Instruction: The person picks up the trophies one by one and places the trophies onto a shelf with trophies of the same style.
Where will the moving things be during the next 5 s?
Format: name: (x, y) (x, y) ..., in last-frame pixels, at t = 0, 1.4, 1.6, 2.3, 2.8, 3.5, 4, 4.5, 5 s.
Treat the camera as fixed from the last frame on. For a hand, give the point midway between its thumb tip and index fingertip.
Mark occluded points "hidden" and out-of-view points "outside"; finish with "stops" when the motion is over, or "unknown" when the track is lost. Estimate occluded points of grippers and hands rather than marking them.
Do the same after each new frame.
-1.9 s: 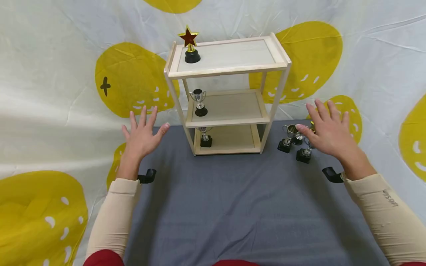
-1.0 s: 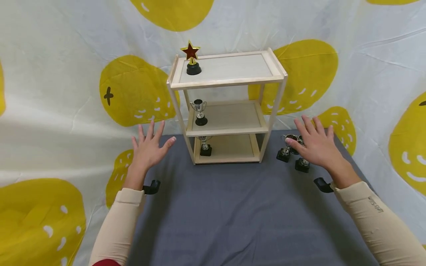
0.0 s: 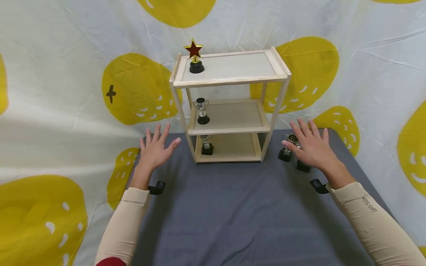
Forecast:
left hand: (177, 131) (183, 123) (184, 122) (185, 120) stops

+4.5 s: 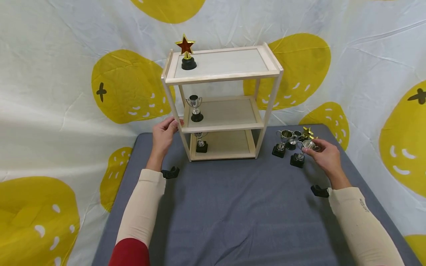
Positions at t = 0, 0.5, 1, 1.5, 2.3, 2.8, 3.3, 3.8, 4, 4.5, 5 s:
silver cup trophy with square black base: (302, 154) (302, 154) (300, 156) (298, 157) (294, 159) (291, 160) (288, 160) (283, 160) (281, 160) (275, 158) (268, 157)
right hand: (313, 144) (312, 145) (310, 146) (307, 148) (303, 150) (299, 150) (295, 150) (289, 150) (288, 150) (282, 149) (275, 148)

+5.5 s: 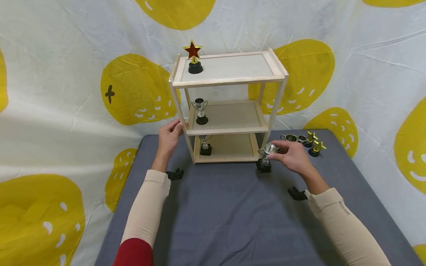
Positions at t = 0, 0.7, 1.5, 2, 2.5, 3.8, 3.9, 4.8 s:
silver cup trophy with square black base: (266, 160) (261, 159) (253, 159) (248, 158) (244, 159) (236, 158) (235, 158) (231, 158)
right hand: (274, 151) (267, 151) (259, 150) (254, 150) (249, 151) (240, 151) (239, 151) (235, 150)

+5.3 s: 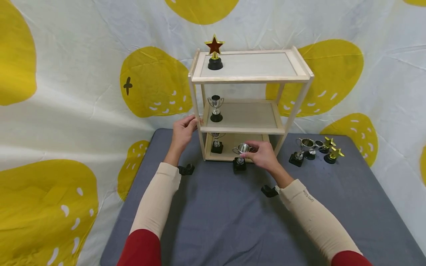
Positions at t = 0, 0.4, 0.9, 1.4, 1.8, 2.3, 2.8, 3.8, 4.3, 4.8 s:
silver cup trophy with square black base: (241, 158) (239, 156) (237, 155) (236, 153) (236, 152) (235, 151) (235, 149) (234, 145) stops
right hand: (246, 150) (244, 148) (242, 147) (240, 145) (240, 144) (240, 141) (239, 138) (238, 135) (242, 131) (241, 131)

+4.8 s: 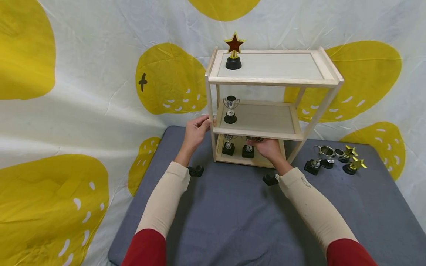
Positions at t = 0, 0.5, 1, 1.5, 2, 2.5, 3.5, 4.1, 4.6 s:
right hand: (256, 134) (256, 132) (256, 132) (258, 134) (268, 143) (281, 155) (320, 158) (338, 151) (338, 148)

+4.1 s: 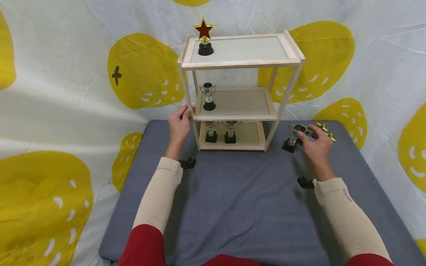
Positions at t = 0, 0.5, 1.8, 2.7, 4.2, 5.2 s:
silver cup trophy with square black base: (294, 140) (293, 139) (293, 140) (293, 142) (281, 151) (266, 152)
right hand: (309, 129) (309, 126) (304, 127) (305, 131) (292, 142) (276, 141)

